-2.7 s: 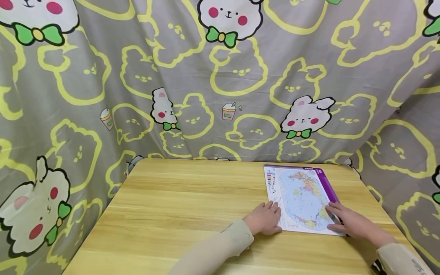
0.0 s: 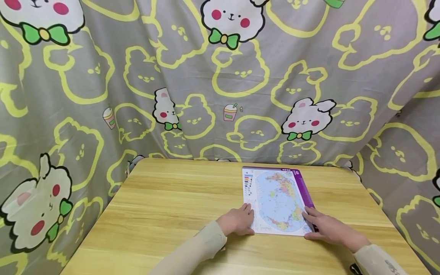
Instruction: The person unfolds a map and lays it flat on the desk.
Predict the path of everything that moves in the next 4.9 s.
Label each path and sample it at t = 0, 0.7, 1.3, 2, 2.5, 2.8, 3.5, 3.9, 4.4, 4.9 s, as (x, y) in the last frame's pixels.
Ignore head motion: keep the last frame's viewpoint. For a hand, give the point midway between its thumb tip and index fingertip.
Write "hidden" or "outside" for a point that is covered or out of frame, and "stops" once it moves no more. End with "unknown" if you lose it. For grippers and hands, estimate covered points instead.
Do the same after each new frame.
world map with purple border: (276, 199) (269, 197) (262, 197) (253, 196) (249, 196) (247, 195) (242, 195) (239, 195) (237, 196) (236, 196)
right hand: (305, 227) (295, 225) (288, 224) (279, 222) (275, 221) (272, 221) (267, 221) (263, 222) (259, 223) (258, 223)

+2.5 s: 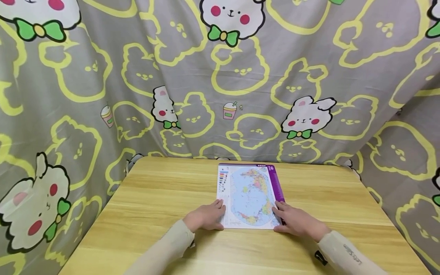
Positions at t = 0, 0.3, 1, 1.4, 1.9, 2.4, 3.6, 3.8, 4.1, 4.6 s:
world map with purple border: (248, 195) (246, 194) (241, 194) (239, 194) (236, 195) stops
right hand: (274, 220) (272, 220) (266, 220) (263, 221) (259, 222) (258, 222) (258, 220) stops

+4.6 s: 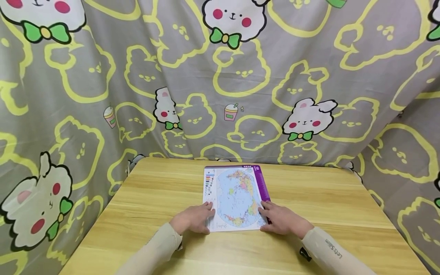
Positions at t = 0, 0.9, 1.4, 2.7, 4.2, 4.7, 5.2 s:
left hand: (212, 224) (215, 233) (220, 233) (230, 239) (239, 241) unknown
right hand: (260, 220) (264, 218) (266, 218) (270, 212) (271, 204) (270, 201) (269, 198)

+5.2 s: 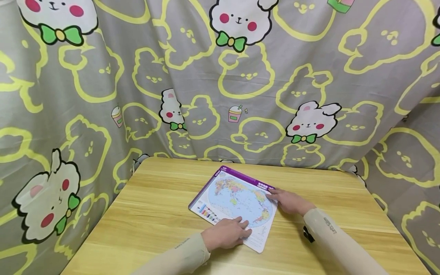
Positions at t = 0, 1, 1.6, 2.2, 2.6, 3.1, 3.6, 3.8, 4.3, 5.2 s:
right hand: (272, 199) (274, 203) (262, 222) (253, 240) (253, 243) (253, 244) (254, 243) (255, 243) (256, 242) (261, 237)

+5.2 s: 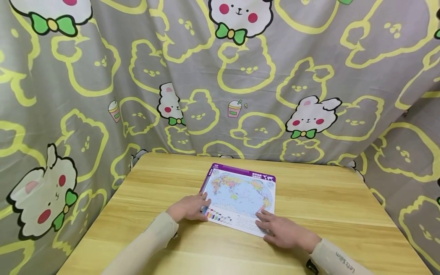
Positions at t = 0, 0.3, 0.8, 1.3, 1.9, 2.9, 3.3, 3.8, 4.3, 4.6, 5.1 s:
left hand: (210, 212) (210, 213) (210, 216) (211, 218) (213, 219) (216, 223) (218, 224) unknown
right hand: (260, 232) (261, 229) (263, 226) (263, 225) (265, 222) (268, 218) unknown

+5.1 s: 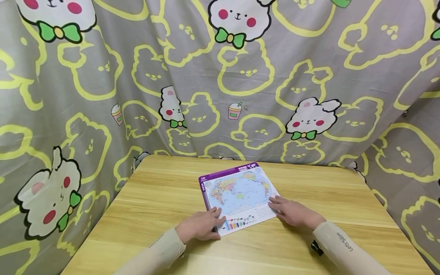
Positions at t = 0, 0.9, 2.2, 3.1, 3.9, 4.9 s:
left hand: (224, 231) (229, 234) (236, 237) (225, 217) (211, 198) (208, 197)
right hand: (273, 210) (275, 206) (277, 200) (276, 207) (249, 230) (232, 241)

